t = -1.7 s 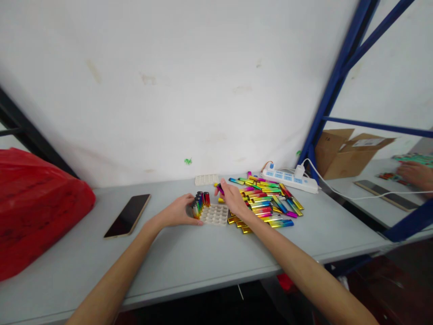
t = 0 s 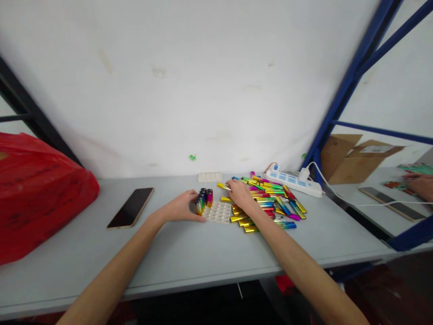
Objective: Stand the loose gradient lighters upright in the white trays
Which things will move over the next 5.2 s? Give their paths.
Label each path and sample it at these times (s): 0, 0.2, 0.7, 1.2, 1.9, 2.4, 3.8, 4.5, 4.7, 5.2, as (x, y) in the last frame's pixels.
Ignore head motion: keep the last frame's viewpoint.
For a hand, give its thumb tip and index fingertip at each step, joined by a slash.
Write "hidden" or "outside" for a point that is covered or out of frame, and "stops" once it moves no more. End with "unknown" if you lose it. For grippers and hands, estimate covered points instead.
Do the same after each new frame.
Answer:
silver-gold gradient lighter: (225, 187) (227, 183) (224, 187) (224, 192) (209, 199) stops
blue-gold gradient lighter: (240, 180) (240, 180) (240, 180) (240, 180) (240, 180) (240, 180) (227, 181) (221, 187) (225, 190) (225, 190)
right hand: (231, 189)/(226, 185) (229, 185)/(225, 176) (220, 179)/(219, 181) (219, 188)/(225, 197) (208, 196)/(214, 202) (203, 205)/(210, 203) (224, 182)/(224, 180) (218, 182)/(216, 188) (215, 185)/(222, 197) (216, 187)/(222, 196)

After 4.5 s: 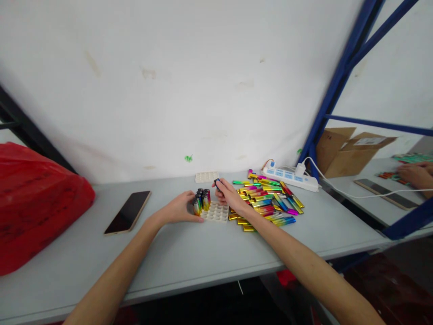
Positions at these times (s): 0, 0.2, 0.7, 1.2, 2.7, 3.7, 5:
blue-gold gradient lighter: (219, 187) (222, 189) (222, 190) (212, 199) (206, 204) stops
green-gold gradient lighter: (239, 182) (239, 182) (239, 182) (239, 182) (239, 184) (236, 184) (221, 188)
right hand: (215, 181)/(213, 188) (212, 185)/(220, 196) (213, 187)/(219, 196) (206, 197)/(215, 205) (237, 184)/(236, 181) (235, 187)/(234, 183) (221, 178)/(218, 193)

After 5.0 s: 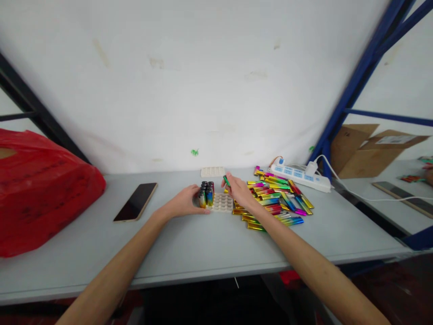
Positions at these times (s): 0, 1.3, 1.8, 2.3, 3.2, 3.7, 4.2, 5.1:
green-gold gradient lighter: (227, 183) (210, 196) (206, 200) stops
silver-gold gradient lighter: hidden hidden (232, 190) (227, 177) (226, 187) (222, 185) (218, 191) (216, 190)
right hand: (226, 173)/(223, 188) (207, 203)/(216, 202) (233, 192)/(236, 190) (228, 181)/(227, 179) (218, 186)/(231, 195) (216, 186)/(221, 193) (215, 190)/(220, 194) unknown

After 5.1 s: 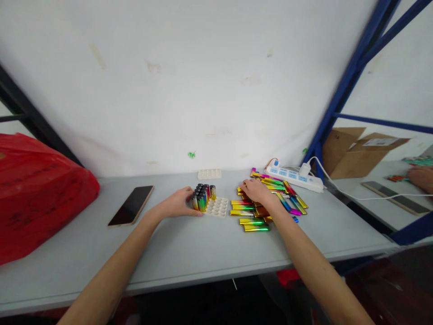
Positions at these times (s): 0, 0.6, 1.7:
magenta-gold gradient lighter: (255, 172) (255, 172) (246, 179)

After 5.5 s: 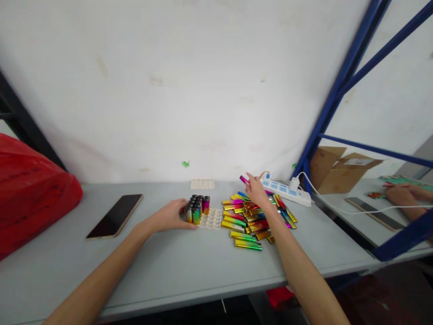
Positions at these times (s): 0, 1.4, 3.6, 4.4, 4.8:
magenta-gold gradient lighter: (246, 181) (215, 202) (207, 208) stops
green-gold gradient lighter: hidden hidden (230, 188) (222, 198) (217, 199)
right hand: (246, 185)/(244, 177) (211, 199)/(213, 204) (223, 188)/(227, 182) (216, 194)/(222, 205) (212, 200)/(217, 206)

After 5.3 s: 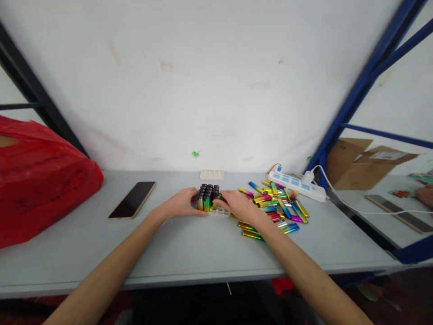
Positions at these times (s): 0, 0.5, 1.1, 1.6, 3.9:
blue-gold gradient lighter: (256, 188) (256, 188) (255, 178) (232, 191) (213, 204)
right hand: (212, 202)/(218, 203) (219, 191)/(226, 198) (251, 178)/(250, 176) (229, 176)/(233, 194) (265, 185)/(265, 182)

